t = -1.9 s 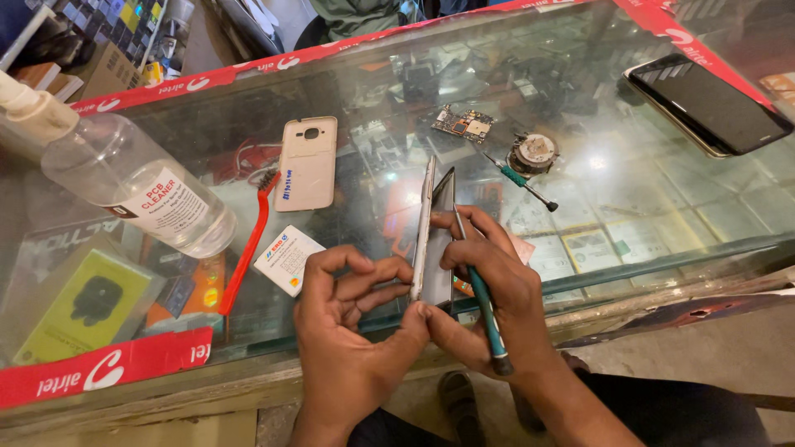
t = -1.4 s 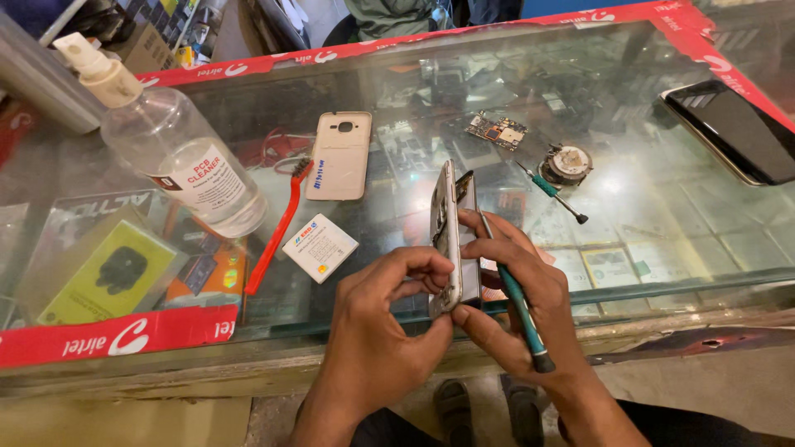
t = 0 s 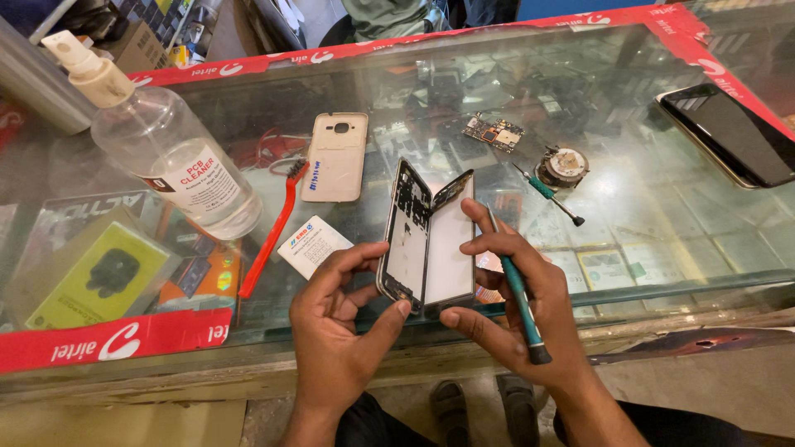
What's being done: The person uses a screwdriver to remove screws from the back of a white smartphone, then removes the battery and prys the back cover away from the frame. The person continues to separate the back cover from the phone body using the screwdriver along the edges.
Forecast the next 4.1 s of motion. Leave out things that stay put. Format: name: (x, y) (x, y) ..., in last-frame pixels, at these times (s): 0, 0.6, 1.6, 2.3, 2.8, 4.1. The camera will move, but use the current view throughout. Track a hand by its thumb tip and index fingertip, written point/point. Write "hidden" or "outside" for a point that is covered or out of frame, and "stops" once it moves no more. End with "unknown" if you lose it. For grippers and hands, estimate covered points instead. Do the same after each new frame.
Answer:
white smartphone: (426, 238) (427, 241) (432, 238) (439, 244) (425, 244) (455, 377)
teal-handled screwdriver with black cap: (518, 292) (523, 285) (518, 289) (522, 279) (540, 291) (586, 259)
left hand: (406, 302)/(382, 247) (405, 301)/(377, 246) (408, 305)/(373, 263) (443, 316)/(425, 267) (356, 206)/(439, 184) (465, 394)/(436, 276)
right hand: (444, 313)/(462, 249) (452, 306)/(473, 240) (443, 311)/(463, 247) (459, 291)/(481, 243) (477, 285)/(494, 247) (554, 243)/(532, 226)

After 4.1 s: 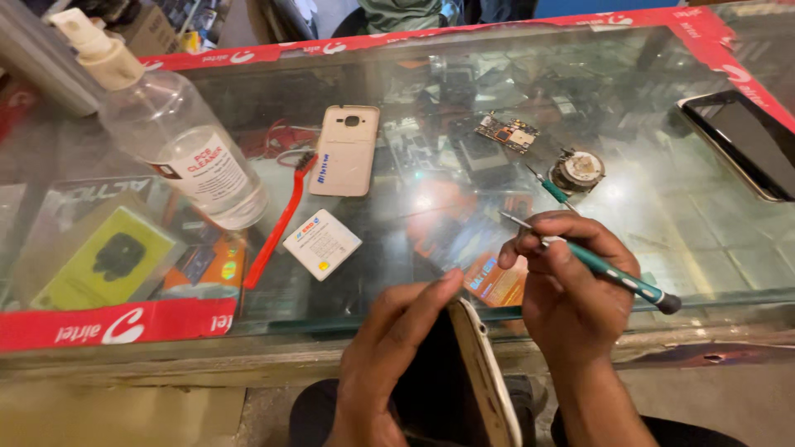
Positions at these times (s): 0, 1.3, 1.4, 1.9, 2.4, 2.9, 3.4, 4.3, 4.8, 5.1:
white smartphone: (457, 379) (424, 254) (425, 241) (422, 244) (396, 237) (395, 238) (398, 236) (429, 235) (437, 234) (441, 232)
teal-handled screwdriver with black cap: (596, 264) (588, 297) (563, 284) (559, 310) (494, 357) (512, 344) (530, 333) (551, 277) (570, 268) (527, 297)
left hand: (468, 397)/(442, 275) (386, 203)/(407, 157) (388, 208)/(401, 156) (407, 223)/(391, 156) (374, 210)/(385, 157) (385, 217)/(394, 164) (391, 215)/(385, 165) (447, 257)/(384, 169) (454, 248)/(396, 184) (463, 238)/(407, 200)
right hand: (564, 247)/(542, 229) (549, 275)/(537, 252) (514, 252)/(506, 236) (486, 265)/(491, 250) (406, 330)/(440, 321) (405, 329)/(465, 312) (432, 314)/(477, 303) (456, 280)/(499, 260) (478, 257)/(515, 243) (484, 252)/(511, 256)

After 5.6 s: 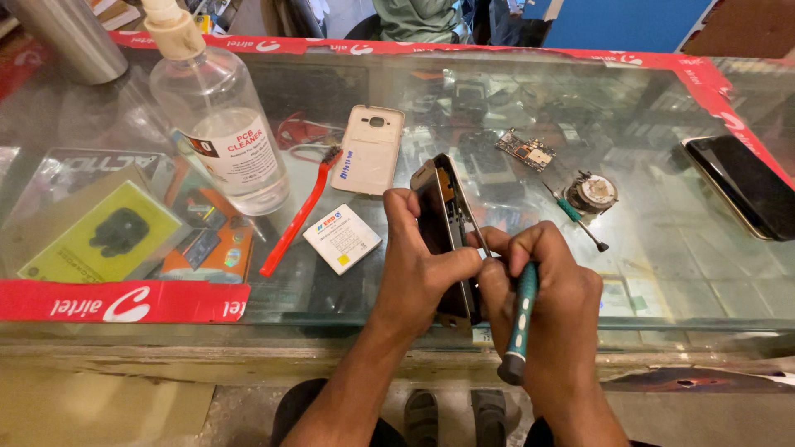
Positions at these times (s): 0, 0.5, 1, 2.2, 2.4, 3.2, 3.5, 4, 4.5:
white smartphone: (450, 240) (458, 241) (459, 246) (462, 241) (459, 241) (454, 225) (445, 225) (434, 220) (434, 219)
teal-handled screwdriver with black cap: (523, 308) (541, 185) (547, 193) (557, 192) (553, 192) (544, 188) (543, 179) (525, 177) (539, 188)
left hand: (470, 251)/(421, 210) (472, 257)/(424, 208) (483, 263)/(424, 212) (503, 260)/(432, 198) (494, 258)/(427, 198) (495, 236)/(446, 139) (474, 230)/(459, 157) (466, 228)/(439, 145) (469, 215)/(415, 143)
right hand: (493, 259)/(515, 271) (474, 205)/(513, 184) (480, 207)/(514, 190) (494, 202)/(527, 171) (491, 203)/(523, 174) (489, 192)/(517, 168) (484, 195)/(515, 165) (467, 202)/(499, 176) (472, 202)/(507, 174)

